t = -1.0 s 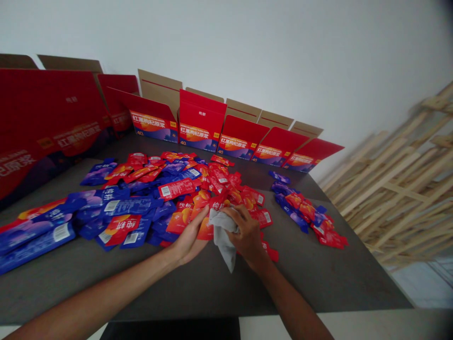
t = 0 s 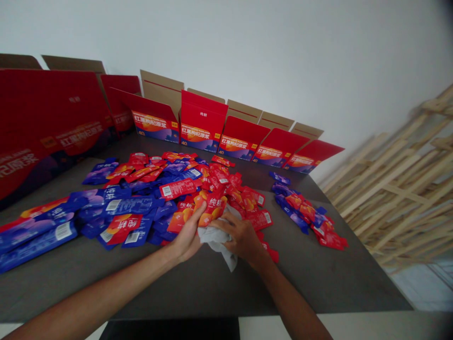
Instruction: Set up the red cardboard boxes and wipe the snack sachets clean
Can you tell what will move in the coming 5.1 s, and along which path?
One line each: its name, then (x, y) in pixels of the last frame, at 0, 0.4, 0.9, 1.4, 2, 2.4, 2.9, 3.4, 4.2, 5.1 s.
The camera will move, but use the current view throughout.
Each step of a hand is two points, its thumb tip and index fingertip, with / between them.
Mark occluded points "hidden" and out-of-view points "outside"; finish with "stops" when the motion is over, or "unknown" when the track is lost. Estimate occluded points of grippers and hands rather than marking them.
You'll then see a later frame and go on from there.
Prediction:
grey-white wiping cloth: (219, 240) (220, 240) (226, 234) (233, 222) (228, 235) (222, 239) (234, 228) (246, 235) (296, 180) (293, 176)
red snack sachet: (212, 210) (213, 210) (211, 222) (211, 222) (212, 228) (216, 213) (214, 224) (223, 221) (218, 222) (218, 222)
left hand: (209, 204)/(226, 207) (209, 204)/(225, 208) (209, 207)/(222, 207) (212, 209)/(217, 206) (217, 210)/(223, 208) (214, 207)/(222, 207) (218, 210)/(224, 210) (219, 214)/(225, 206) (213, 207)/(221, 203) (219, 243)/(229, 229)
right hand: (222, 234)/(209, 223) (219, 235)/(210, 222) (227, 222)/(222, 208) (237, 218)/(236, 209) (227, 224)/(220, 212) (220, 236)/(212, 221) (235, 208)/(235, 203) (242, 211)/(246, 216) (297, 182)/(297, 179) (290, 168)/(292, 160)

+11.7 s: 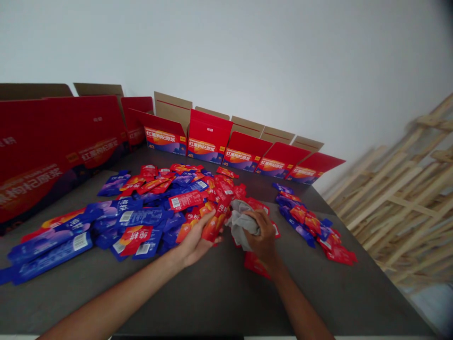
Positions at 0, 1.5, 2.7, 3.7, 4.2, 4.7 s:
grey-white wiping cloth: (241, 223) (236, 226) (237, 226) (234, 228) (241, 227) (250, 235)
red snack sachet: (215, 224) (225, 234) (225, 236) (224, 232) (225, 233) (230, 228)
left hand: (216, 211)/(225, 216) (221, 224)/(227, 217) (222, 225)/(230, 220) (220, 221)/(227, 216) (222, 223)/(230, 217) (223, 225)/(230, 215)
right hand: (245, 224)/(243, 215) (238, 231)/(230, 219) (237, 230)/(233, 219) (236, 234)/(228, 222) (241, 228)/(237, 215) (243, 228)/(242, 224)

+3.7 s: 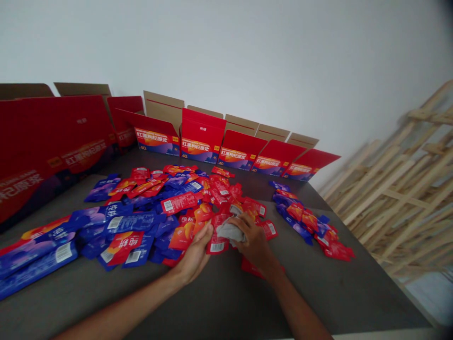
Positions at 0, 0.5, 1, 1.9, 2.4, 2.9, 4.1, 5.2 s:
grey-white wiping cloth: (230, 230) (237, 228) (246, 237) (292, 197) (296, 189) (251, 218) (239, 225) (227, 239)
red snack sachet: (219, 235) (220, 236) (225, 230) (230, 234) (230, 234) (230, 234) hidden hidden
red snack sachet: hidden hidden hidden hidden hidden (207, 227) (212, 224) (222, 221)
left hand: (215, 224)/(222, 218) (217, 226)/(225, 219) (218, 228)/(226, 216) (221, 233)/(228, 220) (222, 248)/(236, 249) (212, 231)/(217, 218) (218, 236)/(220, 218) unknown
right hand: (232, 235)/(224, 224) (237, 229)/(232, 216) (239, 230)/(238, 226) (297, 197)/(294, 194) (294, 188)/(293, 182) (254, 217)/(246, 208) (238, 229)/(234, 218) (226, 247)/(214, 239)

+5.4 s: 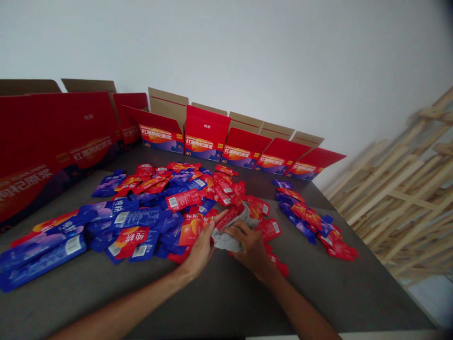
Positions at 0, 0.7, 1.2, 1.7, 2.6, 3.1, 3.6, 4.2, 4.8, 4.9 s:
grey-white wiping cloth: (230, 236) (237, 228) (239, 226) (235, 230) (232, 233) (230, 237) (238, 226) (226, 242) (250, 216) (253, 215)
red snack sachet: (229, 217) (222, 232) (222, 228) (223, 230) (227, 222) (228, 219) (224, 231) (226, 222) (229, 233) (233, 232)
left hand: (214, 219)/(228, 211) (221, 222)/(228, 212) (218, 219)/(226, 209) (220, 220)/(228, 211) (221, 220)/(228, 211) (219, 218)/(228, 208) (222, 221)/(230, 212) (219, 218)/(228, 214) (230, 234)/(236, 224) (231, 238)/(234, 225)
right hand: (231, 242)/(220, 233) (235, 235)/(229, 224) (238, 231)/(233, 220) (235, 234)/(229, 223) (233, 236)/(227, 225) (231, 241)/(222, 231) (236, 230)/(234, 220) (229, 247)/(218, 235) (250, 220)/(247, 212) (254, 217)/(252, 210)

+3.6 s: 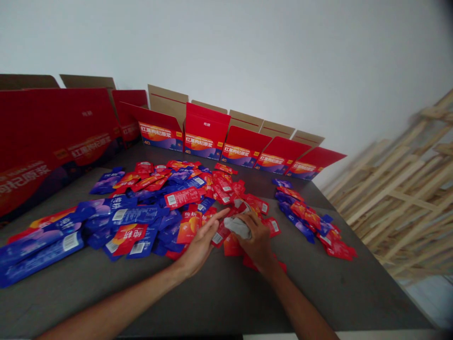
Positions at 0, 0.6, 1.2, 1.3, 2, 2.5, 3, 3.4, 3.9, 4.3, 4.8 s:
grey-white wiping cloth: (237, 225) (224, 241) (249, 215) (252, 213) (232, 236) (240, 226) (227, 241) (240, 226) (231, 238) (244, 223) (233, 234)
red snack sachet: (222, 230) (225, 220) (228, 232) (232, 230) (225, 217) (227, 236) (226, 219) (227, 236) (226, 221) (228, 234) (227, 220)
left hand: (220, 219)/(229, 210) (218, 216)/(227, 213) (229, 232)/(235, 222) (230, 236)/(232, 223) (218, 219)/(216, 207) (226, 229)/(229, 217) (220, 221)/(224, 210) (225, 229)/(227, 219) (220, 222)/(222, 208) (226, 230)/(228, 218) (221, 222)/(222, 207)
right hand: (235, 229)/(233, 218) (227, 245)/(216, 234) (249, 218)/(246, 210) (253, 216)/(251, 209) (233, 238)/(224, 228) (239, 227)/(235, 218) (230, 244)/(219, 235) (240, 228)/(235, 219) (232, 241)/(222, 231) (241, 226)/(239, 216) (233, 237)/(226, 226)

